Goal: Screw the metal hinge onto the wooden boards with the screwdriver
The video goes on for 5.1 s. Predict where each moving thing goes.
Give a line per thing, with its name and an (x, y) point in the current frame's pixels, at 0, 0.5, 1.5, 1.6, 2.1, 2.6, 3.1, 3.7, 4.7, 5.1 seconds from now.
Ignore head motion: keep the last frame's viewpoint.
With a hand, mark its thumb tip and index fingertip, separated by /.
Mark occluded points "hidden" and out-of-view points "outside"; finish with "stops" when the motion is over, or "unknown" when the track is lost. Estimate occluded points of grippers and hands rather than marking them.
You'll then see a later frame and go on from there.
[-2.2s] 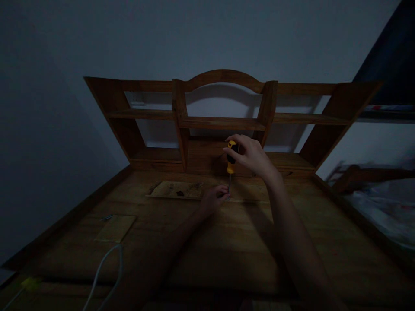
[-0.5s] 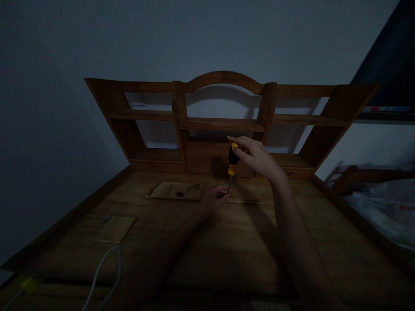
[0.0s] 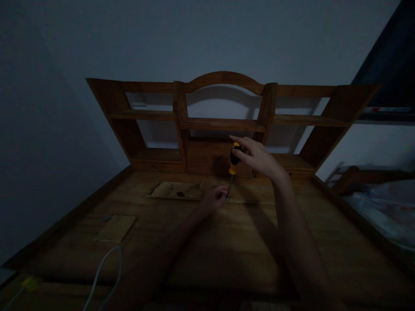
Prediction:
left hand: (226, 195)/(229, 194) (220, 190)/(226, 189) (216, 190)/(223, 191) (217, 189)/(224, 193) stops
right hand: (233, 151)/(230, 138) (234, 151)/(228, 139) (232, 154)/(226, 140) (230, 154)/(226, 140) (230, 154)/(226, 139) (233, 154)/(229, 139) (232, 154)/(229, 139) (228, 155)/(230, 147) (227, 155)/(226, 142) (230, 155)/(226, 142)

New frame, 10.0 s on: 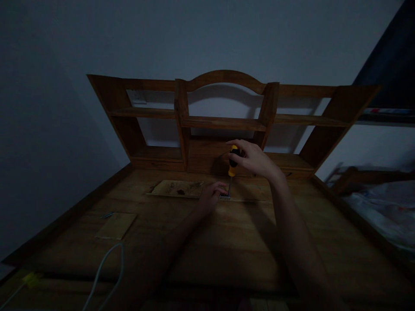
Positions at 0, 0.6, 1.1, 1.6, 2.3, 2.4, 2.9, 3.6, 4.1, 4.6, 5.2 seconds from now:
right hand: (230, 155)/(227, 145) (233, 155)/(227, 145) (229, 155)/(229, 144) (228, 155)/(232, 148) (230, 152)/(226, 141) (232, 152)/(225, 140) (231, 153)/(228, 136) (235, 155)/(229, 138) (227, 154)/(228, 142) stops

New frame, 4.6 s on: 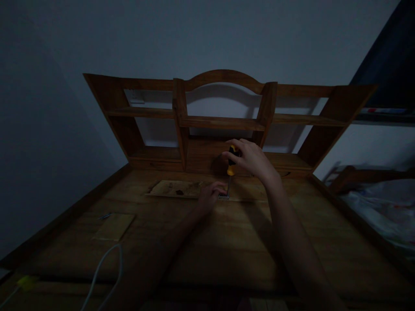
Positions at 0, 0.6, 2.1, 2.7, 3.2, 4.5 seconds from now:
right hand: (225, 154)/(226, 143) (226, 155)/(227, 142) (231, 155)/(227, 141) (228, 153)/(231, 148) (233, 149)/(226, 143) (227, 154)/(234, 151)

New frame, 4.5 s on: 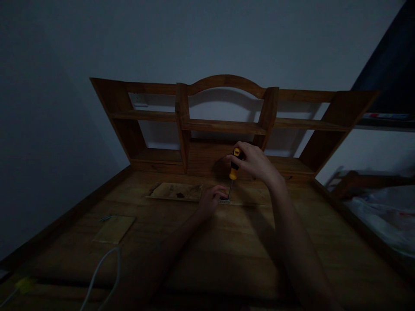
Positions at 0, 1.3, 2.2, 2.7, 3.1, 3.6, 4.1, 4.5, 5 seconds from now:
right hand: (229, 157)/(236, 155) (233, 159)/(228, 144) (231, 157)/(228, 149) (235, 160)/(225, 145) (231, 160)/(231, 148) (231, 154)/(227, 145) (225, 157)/(227, 150) stops

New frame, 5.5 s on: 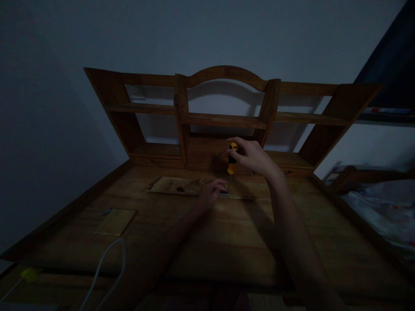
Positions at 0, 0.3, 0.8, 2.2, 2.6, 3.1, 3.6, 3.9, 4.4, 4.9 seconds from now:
right hand: (230, 151)/(227, 142) (227, 148)/(231, 146) (228, 148)/(232, 147) (228, 152)/(230, 146) (231, 153)/(225, 140) (230, 151)/(227, 139) (231, 152)/(227, 140) (227, 151)/(234, 149) (231, 154)/(229, 145) (233, 154)/(228, 141)

